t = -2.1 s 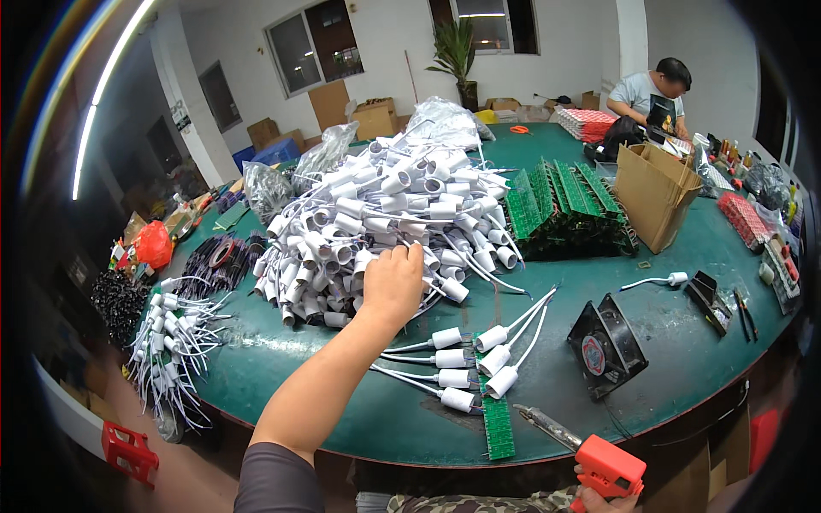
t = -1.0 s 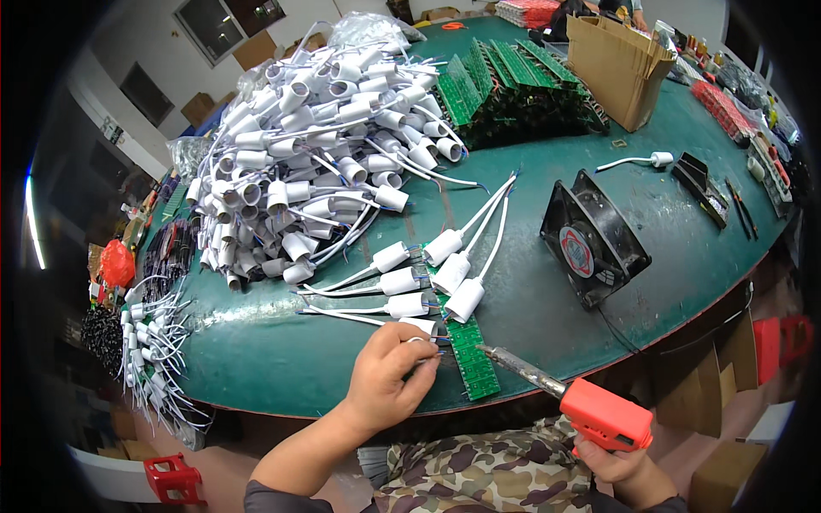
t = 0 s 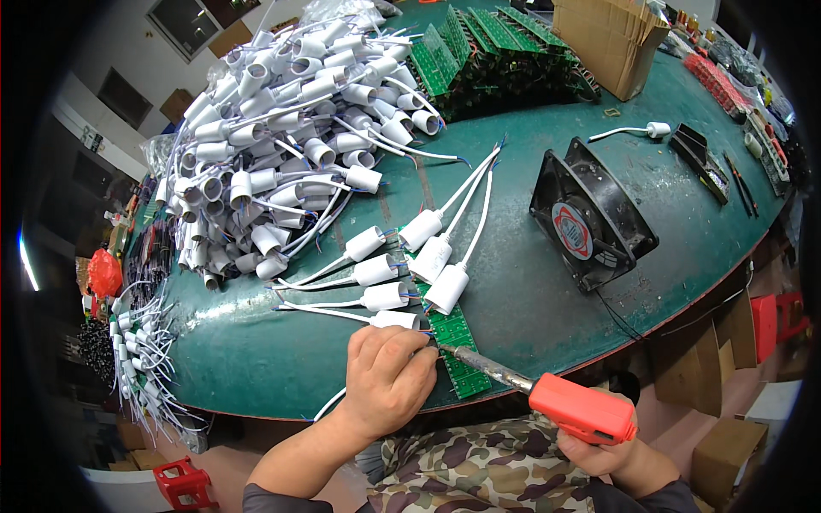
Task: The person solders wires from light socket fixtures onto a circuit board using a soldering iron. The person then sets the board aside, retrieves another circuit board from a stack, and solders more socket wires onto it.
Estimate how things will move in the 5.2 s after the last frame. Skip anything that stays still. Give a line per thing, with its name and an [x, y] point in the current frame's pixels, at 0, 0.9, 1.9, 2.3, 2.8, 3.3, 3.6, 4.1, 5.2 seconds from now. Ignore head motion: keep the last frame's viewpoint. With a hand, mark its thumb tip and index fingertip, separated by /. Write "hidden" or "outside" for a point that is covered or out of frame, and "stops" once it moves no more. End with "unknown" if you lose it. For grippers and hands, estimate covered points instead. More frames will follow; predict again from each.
red soldering gun: [575, 407] [589, 405] [579, 407] [577, 407] [575, 409] [601, 401] [599, 403] [612, 398] [644, 367]
white wired light socket: hidden hidden hidden hidden hidden hidden hidden [410, 355] [451, 322]
left hand: [423, 364]/[433, 352] [424, 364]/[434, 351] [422, 363]/[433, 352] [419, 364]/[432, 354] [417, 366]/[431, 354] [421, 368]/[432, 354] [420, 365]/[431, 354] [396, 373]/[406, 341] [366, 191]/[377, 176]
right hand: [559, 436]/[554, 418] [569, 438]/[563, 414] [563, 434]/[561, 417] [565, 434]/[559, 418] [563, 436]/[559, 420] [579, 436]/[573, 410] [577, 438]/[571, 414] [586, 440]/[590, 414] [616, 408]/[630, 360]

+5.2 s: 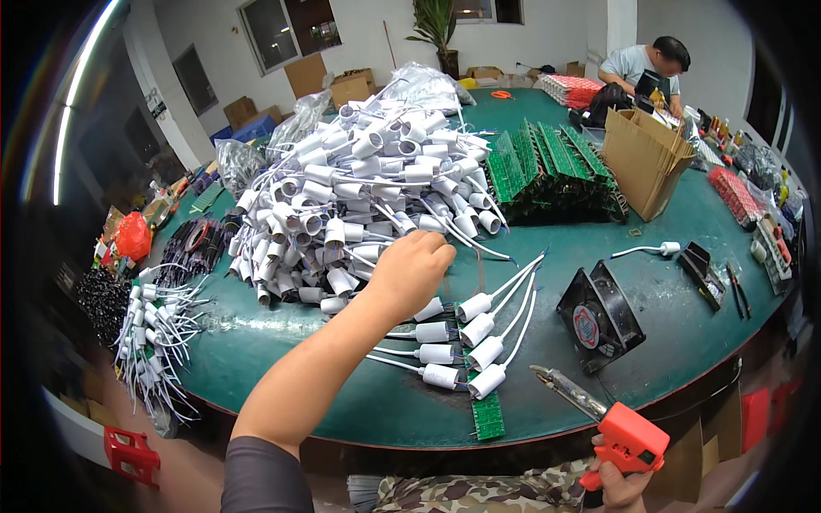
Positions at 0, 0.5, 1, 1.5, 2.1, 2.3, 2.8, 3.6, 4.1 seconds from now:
red soldering gun: [627, 435] [624, 442] [618, 449] [609, 458] [599, 466] [592, 470] [574, 478] [567, 476] [576, 475]
white wired light socket: hidden [456, 258] [439, 336] [442, 389] [439, 412] [446, 416] hidden hidden hidden
left hand: [436, 266]/[447, 256] [442, 269]/[458, 246] [433, 347]/[469, 333] [441, 399]/[451, 389] [451, 409]/[449, 404] [453, 412]/[452, 406] [452, 420]/[460, 414] stops
right hand: [600, 466]/[616, 429] [602, 469]/[617, 433] [597, 475]/[611, 440] [588, 486]/[597, 454] [574, 495]/[579, 467] [565, 502]/[568, 477] [554, 498]/[557, 490] [552, 496]/[553, 483] [556, 496]/[561, 487]

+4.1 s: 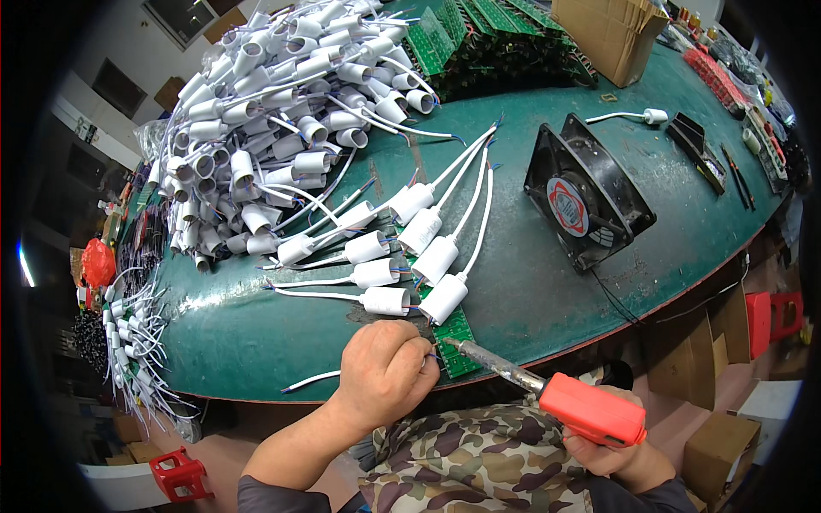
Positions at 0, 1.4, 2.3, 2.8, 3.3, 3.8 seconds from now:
red soldering gun: [584, 407] [577, 410] [598, 408] [606, 394] [609, 382] [615, 386]
white wired light socket: [295, 249] [295, 249] [295, 249] [295, 249] [295, 249] [231, 257]
left hand: [421, 355]/[425, 349] [422, 353]/[426, 351] [422, 354]/[425, 352] [405, 356]/[414, 329] [338, 302]/[331, 268] [234, 268]/[205, 234]
right hand: [563, 435]/[568, 422] [558, 436]/[558, 418] [575, 436]/[575, 423] [585, 428]/[583, 400] [591, 417]/[593, 382] [595, 422]/[597, 389]

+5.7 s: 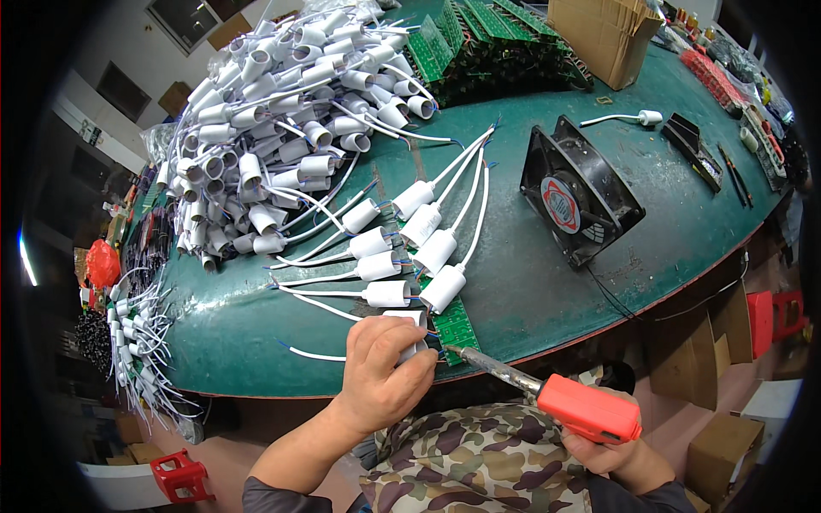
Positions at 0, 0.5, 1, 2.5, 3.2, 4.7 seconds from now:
red soldering gun: [581, 407] [580, 409] [595, 404] [598, 401] [593, 399] [592, 407]

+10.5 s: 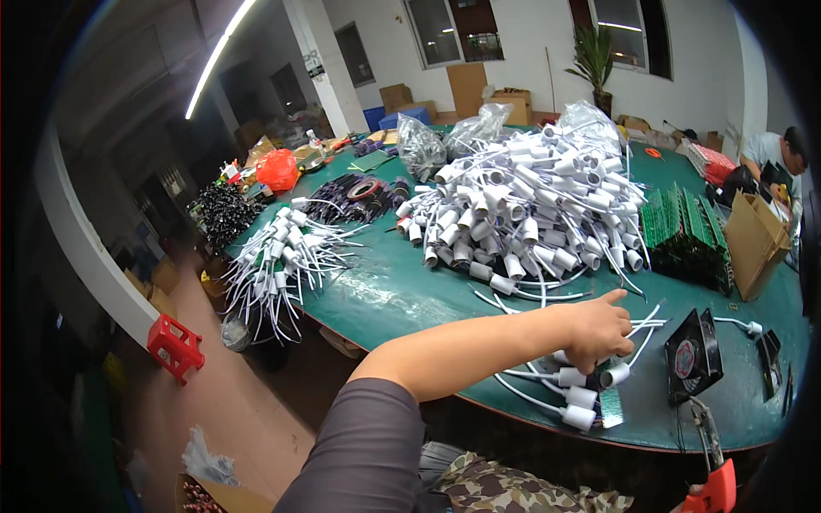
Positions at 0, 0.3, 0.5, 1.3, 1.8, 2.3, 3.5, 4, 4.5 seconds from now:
green circuit board strip: [603, 377] [399, 212] [254, 147] [298, 214] [292, 221] stops
green circuit board strip: hidden hidden hidden hidden [661, 220] [660, 167] [608, 377] stops
white wired light socket: [502, 285] [502, 285] [502, 285] [502, 285] [502, 285] [502, 285] [502, 285] [498, 285] [499, 266]
left hand: [586, 362]/[612, 355] [405, 263]/[409, 201] [260, 185]/[267, 161] [291, 220]/[285, 216] [655, 237]/[661, 201] [647, 162]/[642, 156] [584, 437]/[611, 403] [491, 274]/[509, 265] [497, 275]/[507, 255]

